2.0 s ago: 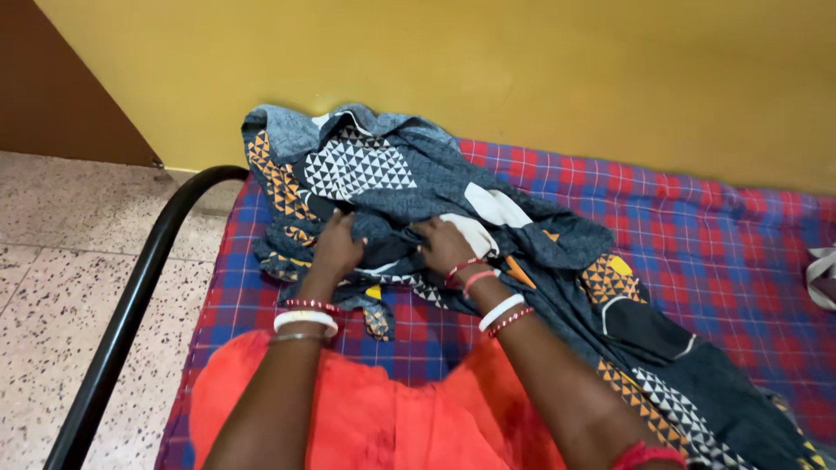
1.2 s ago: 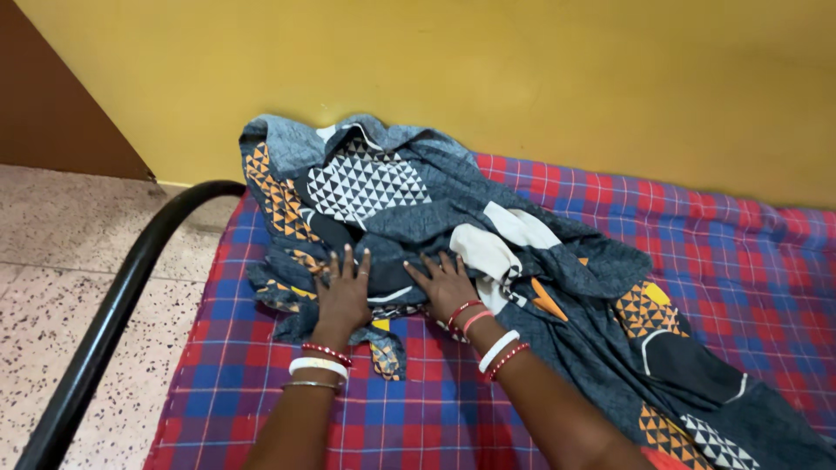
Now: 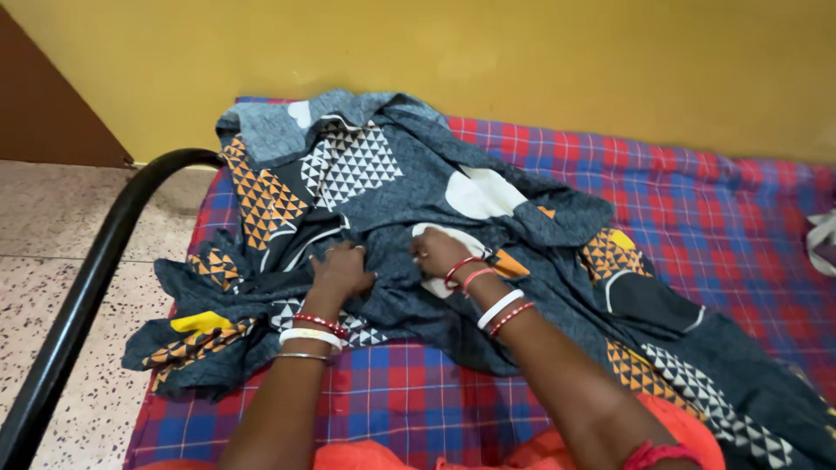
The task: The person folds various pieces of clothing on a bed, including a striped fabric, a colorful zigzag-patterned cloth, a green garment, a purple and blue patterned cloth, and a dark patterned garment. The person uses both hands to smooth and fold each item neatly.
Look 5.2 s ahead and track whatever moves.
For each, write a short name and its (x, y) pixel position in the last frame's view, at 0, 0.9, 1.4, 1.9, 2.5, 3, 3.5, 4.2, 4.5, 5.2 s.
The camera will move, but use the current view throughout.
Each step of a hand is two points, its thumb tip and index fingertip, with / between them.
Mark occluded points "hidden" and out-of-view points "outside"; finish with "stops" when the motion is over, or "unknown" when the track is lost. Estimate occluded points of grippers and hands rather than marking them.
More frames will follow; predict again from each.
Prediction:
dark blue patterned bedsheet: (438, 255) (427, 256) (429, 243) (430, 247) (430, 240) (433, 227) (443, 247) (430, 242) (428, 233) (441, 233)
left hand: (373, 278)/(361, 255) (404, 341)/(412, 280) (390, 257)/(393, 248) (402, 243)/(401, 225) (402, 271)/(401, 264) (415, 228)/(398, 224) (390, 292)/(365, 278) (375, 242)/(363, 225) (384, 219)/(371, 199) (432, 178)/(423, 158)
right hand: (417, 260)/(414, 253) (461, 309)/(450, 284) (490, 236)/(491, 226) (445, 282)/(448, 280) (436, 269)/(440, 262) (439, 250)/(440, 239) (435, 311)/(434, 308) (435, 259)/(426, 247) (446, 215)/(436, 209) (497, 174)/(493, 164)

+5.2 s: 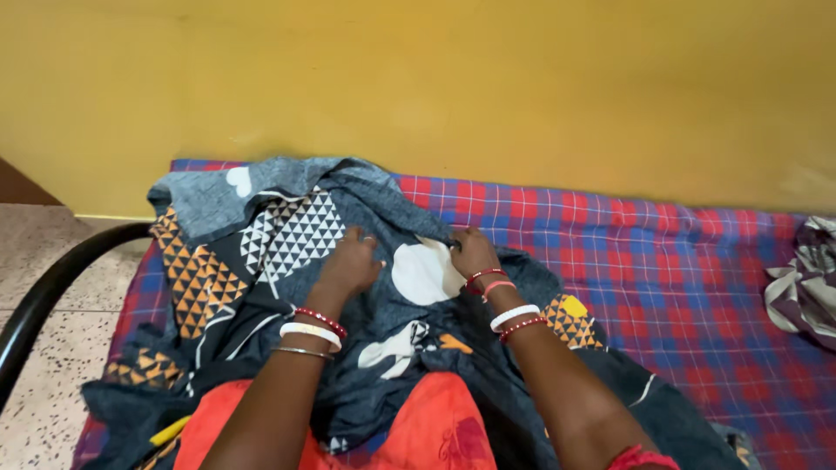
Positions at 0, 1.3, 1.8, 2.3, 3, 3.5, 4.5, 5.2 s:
dark blue patterned bedsheet: (398, 320) (380, 279) (360, 285) (358, 293) (370, 270) (373, 302) (355, 274) (359, 288)
left hand: (383, 265)/(373, 241) (317, 249)/(305, 230) (229, 251)/(224, 236) (193, 271)/(191, 260) (163, 277)/(157, 264) (230, 284)/(207, 238) (196, 187)/(195, 169) (224, 237)/(226, 210)
right hand: (457, 248)/(452, 236) (411, 223)/(410, 199) (331, 227)/(322, 209) (310, 255)/(297, 233) (286, 247)/(273, 231) (316, 256)/(302, 222) (283, 173)/(285, 149) (279, 215)/(298, 184)

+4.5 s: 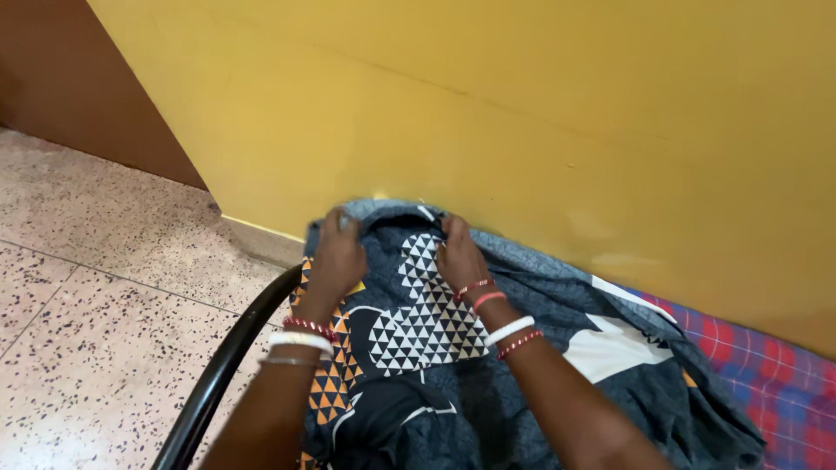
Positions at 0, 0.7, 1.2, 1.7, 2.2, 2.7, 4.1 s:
dark blue patterned bedsheet: (503, 379) (494, 387) (484, 387) (489, 395) (490, 394) (495, 382) (497, 393)
left hand: (355, 245)/(357, 226) (362, 295)/(368, 266) (364, 273)/(357, 238) (367, 244)/(364, 226) (361, 259)/(355, 250) (362, 275)/(358, 251) (333, 230)/(341, 208)
right hand: (439, 243)/(447, 219) (419, 282)/(440, 250) (411, 296)/(429, 263) (417, 300)/(430, 276) (442, 268)/(447, 267) (456, 225)/(473, 193) (419, 298)/(419, 278)

